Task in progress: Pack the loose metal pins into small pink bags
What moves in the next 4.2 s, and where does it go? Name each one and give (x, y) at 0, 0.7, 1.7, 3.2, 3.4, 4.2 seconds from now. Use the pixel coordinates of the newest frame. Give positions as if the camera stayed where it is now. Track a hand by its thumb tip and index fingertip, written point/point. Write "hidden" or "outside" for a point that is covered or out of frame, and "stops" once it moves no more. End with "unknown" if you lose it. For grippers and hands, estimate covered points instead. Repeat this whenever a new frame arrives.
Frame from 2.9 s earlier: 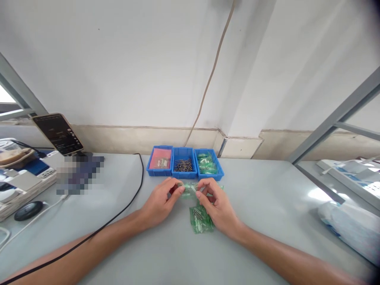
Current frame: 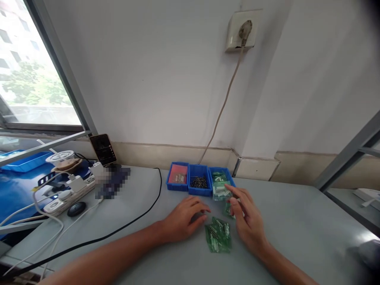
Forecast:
small green bag of metal pins: (221, 190) (239, 176) (233, 181) hidden hidden hidden
small green bag of metal pins: (217, 234) (206, 230) (208, 221) (203, 212) (203, 212) (207, 210)
left hand: (206, 218)/(210, 214) (212, 249)/(213, 226) (200, 223)/(214, 222) (204, 221)/(204, 205) (204, 219)/(204, 205) (205, 220)/(206, 199)
right hand: (232, 199)/(225, 187) (243, 184)/(243, 171) (240, 187)/(232, 176) (217, 210)/(214, 209) (214, 214)/(210, 209) (210, 213)/(217, 221)

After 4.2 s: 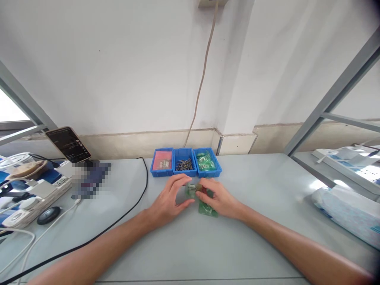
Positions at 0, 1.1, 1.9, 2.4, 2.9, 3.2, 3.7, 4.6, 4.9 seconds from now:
small green bag of metal pins: (192, 190) (191, 186) (194, 191) (194, 190) (194, 190) (196, 189) (192, 185) (192, 186) (190, 183)
left hand: (192, 199)/(191, 180) (187, 187)/(185, 195) (192, 194)/(191, 196) (193, 196)/(192, 195) (193, 195)/(191, 196) (192, 193)/(192, 187) (187, 187)/(186, 181) (189, 190)/(191, 186) (185, 179)/(183, 191)
right hand: (196, 191)/(203, 197) (195, 193)/(202, 195) (200, 190)/(204, 196) (200, 193)/(203, 196) (199, 190)/(199, 192) (197, 191)/(200, 191) (196, 188)/(205, 194) (199, 184)/(204, 194) (200, 187)/(195, 187)

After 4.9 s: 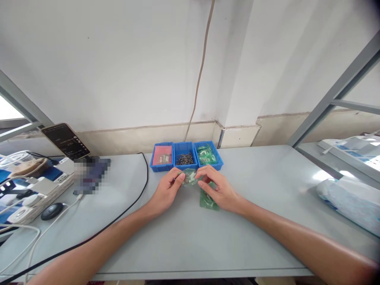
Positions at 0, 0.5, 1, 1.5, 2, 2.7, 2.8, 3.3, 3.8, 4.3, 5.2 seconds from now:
small green bag of metal pins: (190, 177) (194, 179) (195, 182) (193, 186) (214, 167) (214, 139) (213, 137) (213, 143) (209, 149) hidden hidden
small green bag of metal pins: (208, 199) (208, 199) (208, 199) (208, 199) (208, 199) (208, 199) (208, 199) (208, 199) (208, 199) (208, 199) (195, 190)
left hand: (185, 174)/(183, 185) (187, 179)/(189, 184) (193, 188)/(195, 178) (187, 179)/(186, 195) (191, 183)/(193, 193) (202, 207)/(211, 199) (202, 207)/(211, 199) (202, 206)/(210, 201) (202, 206)/(210, 200) (202, 206)/(210, 200) (192, 189)/(193, 187)
right hand: (200, 182)/(196, 182) (200, 179)/(209, 188) (199, 179)/(206, 191) (199, 188)/(191, 183) (213, 168)/(210, 168) (213, 139)/(213, 137) (212, 135)/(212, 135) (210, 138)/(210, 140) (209, 143)/(211, 142) (209, 143)/(209, 140) (204, 183)/(202, 184)

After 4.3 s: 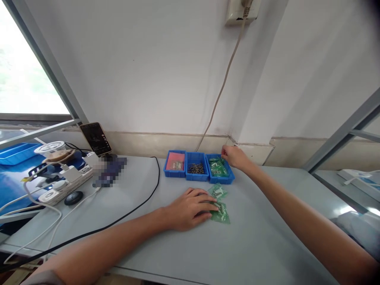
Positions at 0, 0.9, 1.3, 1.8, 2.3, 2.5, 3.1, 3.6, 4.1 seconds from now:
small green bag of metal pins: (220, 212) (205, 199) (205, 200) (205, 202) (204, 201) (204, 200) (205, 198) (208, 200) (208, 196)
small green bag of metal pins: (218, 192) (217, 194) hidden hidden hidden hidden hidden hidden (218, 207)
left hand: (211, 217)/(220, 212) (202, 198)/(203, 196) (204, 201)/(200, 200) (205, 204)/(200, 202) (202, 200)/(200, 201) (202, 197)/(200, 200) (203, 197)/(199, 199) (205, 201)/(203, 197) (202, 199)/(203, 195)
right hand: (220, 156)/(221, 154) (215, 194)/(212, 195) (211, 202)/(210, 200) (207, 207)/(213, 208) (209, 199)/(212, 208) (209, 199)/(212, 207) (210, 197)/(211, 204) (213, 194)/(215, 201) (215, 194)/(212, 197)

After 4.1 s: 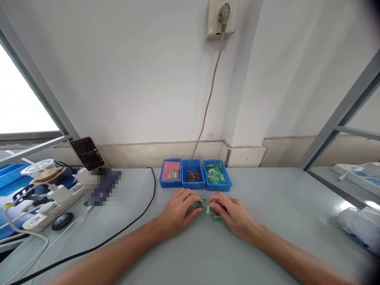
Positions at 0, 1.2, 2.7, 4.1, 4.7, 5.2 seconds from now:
small green bag of metal pins: (205, 206) (204, 206) (205, 204) (204, 203) (203, 199) (203, 198)
left hand: (200, 208)/(201, 204) (201, 210)/(203, 201) (197, 207)/(202, 204) (204, 207)/(201, 213) (205, 209)/(204, 210) (204, 206)/(200, 212)
right hand: (212, 202)/(210, 206) (210, 203)/(210, 204) (207, 203)/(212, 208) (209, 202)/(216, 209) stops

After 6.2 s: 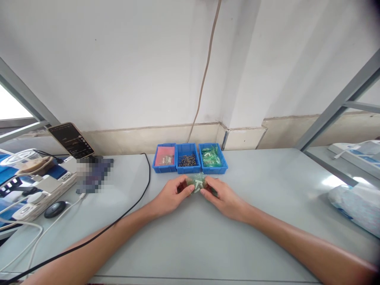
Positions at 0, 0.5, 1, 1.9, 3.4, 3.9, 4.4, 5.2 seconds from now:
small green bag of metal pins: (197, 183) (195, 186) (194, 185) (194, 184) (204, 185) (202, 190) (219, 170) (218, 155)
small green bag of metal pins: hidden hidden (213, 195) (213, 195) (213, 195) (213, 195) (213, 195) (198, 205)
left hand: (195, 186)/(190, 192) (195, 185)/(192, 193) (194, 184)/(190, 192) (194, 183)/(190, 190) (196, 194)/(203, 189) (194, 192)/(196, 194) (197, 200)/(203, 197) (205, 213)/(207, 201)
right hand: (202, 189)/(209, 195) (201, 191)/(208, 195) (205, 184)/(203, 186) (207, 186)/(196, 182) (207, 176)/(208, 180) (204, 184)/(207, 192) (219, 169)/(219, 168) (225, 158)/(223, 159)

